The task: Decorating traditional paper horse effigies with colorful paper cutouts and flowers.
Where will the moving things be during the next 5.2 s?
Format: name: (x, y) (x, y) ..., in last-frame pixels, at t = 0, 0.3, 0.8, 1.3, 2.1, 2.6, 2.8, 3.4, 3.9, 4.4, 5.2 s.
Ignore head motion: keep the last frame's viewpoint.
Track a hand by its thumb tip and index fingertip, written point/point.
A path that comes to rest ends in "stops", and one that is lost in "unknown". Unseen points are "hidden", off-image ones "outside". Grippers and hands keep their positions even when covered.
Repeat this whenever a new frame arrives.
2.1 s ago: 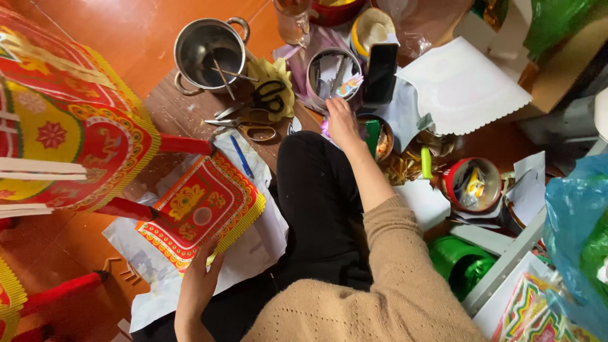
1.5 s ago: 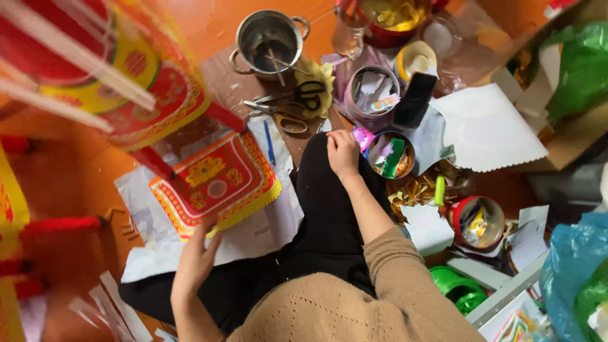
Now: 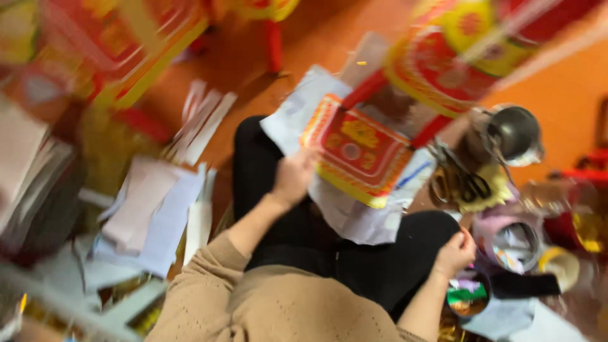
left hand: (314, 160)/(322, 154) (419, 302)/(421, 298) (419, 306)/(431, 307) (427, 307)/(432, 307) (425, 308)/(429, 310) (425, 308)/(429, 311) (425, 309)/(429, 311) stops
right hand: (461, 234)/(463, 227) (449, 263)/(456, 253) (462, 302)/(466, 298) (458, 292)/(472, 289) outside outside outside outside outside outside outside

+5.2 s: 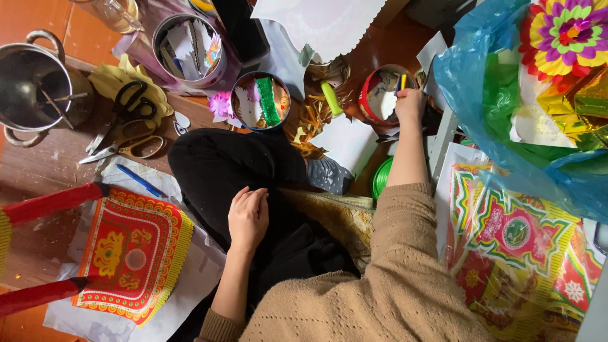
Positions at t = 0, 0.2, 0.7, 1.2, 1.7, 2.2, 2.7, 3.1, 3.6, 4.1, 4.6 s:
paper eye cutout: hidden hidden hidden hidden hidden hidden hidden hidden hidden (389, 86) (283, 157)
bunch of yellow and white paper cutouts: (402, 84) (392, 82) (381, 83) (386, 79) (394, 81) (394, 81) (394, 82) (395, 80) (395, 81) (398, 87) (402, 95)
left hand: (264, 194)/(266, 192) (264, 194)/(266, 192) (267, 194)/(269, 192) (267, 193)/(269, 192) (267, 195)/(269, 192) (268, 195)/(269, 192) (267, 194)/(269, 192) (266, 193)/(268, 191) (265, 195)/(267, 191) (264, 195)/(266, 193) (272, 190)/(258, 169)
right hand: (399, 98)/(395, 93) (384, 97)/(384, 92) (369, 102)/(367, 101) (374, 97)/(379, 92) (396, 90)/(398, 84) (391, 74)/(398, 73) (385, 101)/(394, 93) (383, 99)/(392, 90) (385, 96)/(388, 92) (390, 88)/(395, 88) (287, 156)/(282, 152)

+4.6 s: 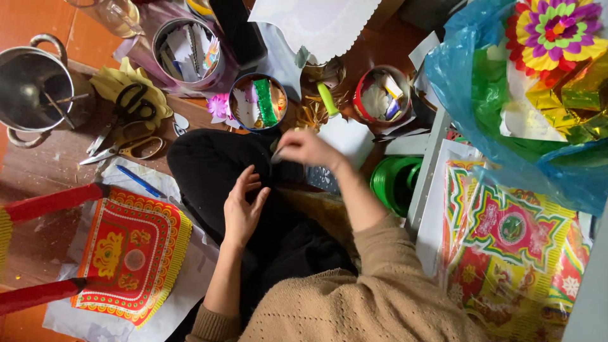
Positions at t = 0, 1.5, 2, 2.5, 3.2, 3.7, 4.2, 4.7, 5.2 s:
paper eye cutout: (277, 155) (257, 177) (257, 178) (257, 176) (259, 177) (257, 177) (254, 183) (248, 179) (145, 238)
paper eye cutout: hidden hidden hidden hidden hidden hidden (390, 86) (388, 83) (240, 102)
left hand: (267, 188)/(252, 167) (253, 184)/(253, 180) (254, 185)/(253, 180) (254, 183)/(254, 179) (254, 183)/(254, 179) (252, 184)/(252, 179) (250, 188)/(250, 185) (248, 188)/(245, 182) (149, 247)/(151, 246)
right hand: (281, 154)/(276, 150) (393, 92)/(384, 91) (385, 103)/(385, 98) (399, 90)/(396, 85) (385, 107)/(391, 99) (379, 101)/(379, 101) (382, 93)/(384, 92) (379, 90)/(388, 91) (236, 86)/(235, 86)

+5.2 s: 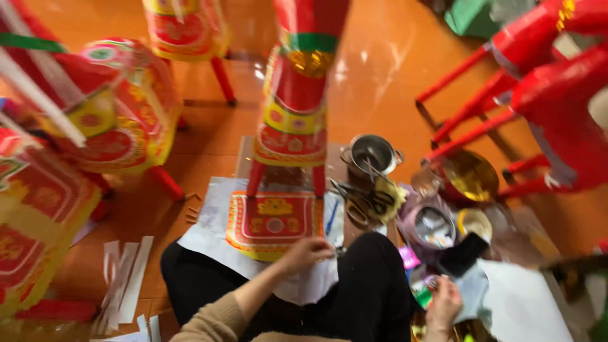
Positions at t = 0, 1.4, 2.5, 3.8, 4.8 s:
paper eye cutout: (339, 251) (284, 10) (283, 0) stops
paper eye cutout: (432, 282) (346, 95) (344, 3) stops
left hand: (334, 255)/(333, 256) (282, 11)/(272, 10) (281, 8)/outside (274, 41)/(290, 13) (270, 42)/(288, 11)
right hand: (443, 276)/(443, 276) (346, 90)/(344, 97) (346, 13)/(348, 4) (349, 53)/(344, 20) (351, 54)/(345, 30)

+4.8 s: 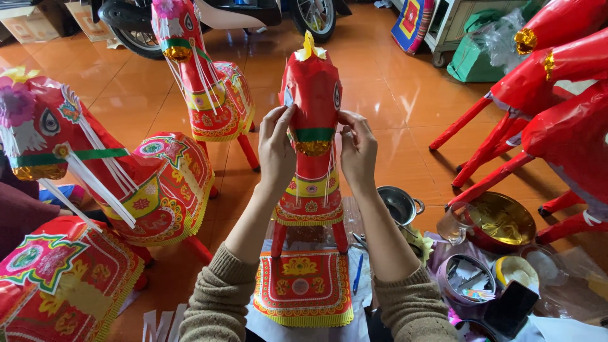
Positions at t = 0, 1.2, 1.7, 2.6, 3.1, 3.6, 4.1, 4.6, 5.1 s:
left hand: (281, 127)/(293, 105) (266, 294)/(269, 291) (302, 304)/(306, 300) (305, 304)/(308, 301) (307, 307)/(309, 301) (308, 310)/(310, 303) (310, 310)/(312, 303) (309, 312)/(312, 307) (305, 313)/(308, 306)
right hand: (348, 127)/(339, 111) (412, 291)/(413, 298) outside outside outside outside outside/(464, 337) outside (466, 341)/outside

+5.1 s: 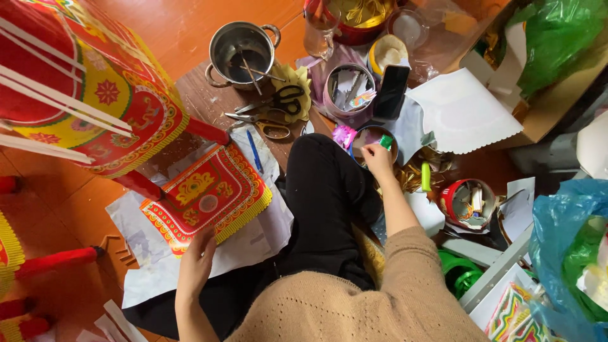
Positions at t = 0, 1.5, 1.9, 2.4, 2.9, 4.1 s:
white fringed paper cutout: hidden (182, 229) (111, 214) outside outside outside
long thin glue brush: (251, 74) (233, 76) outside outside outside outside
left hand: (213, 241)/(214, 230) (181, 228)/(180, 226) (97, 216)/(112, 203) outside outside outside
right hand: (362, 147)/(363, 148) (250, 85)/(251, 84) (229, 0)/outside outside outside outside

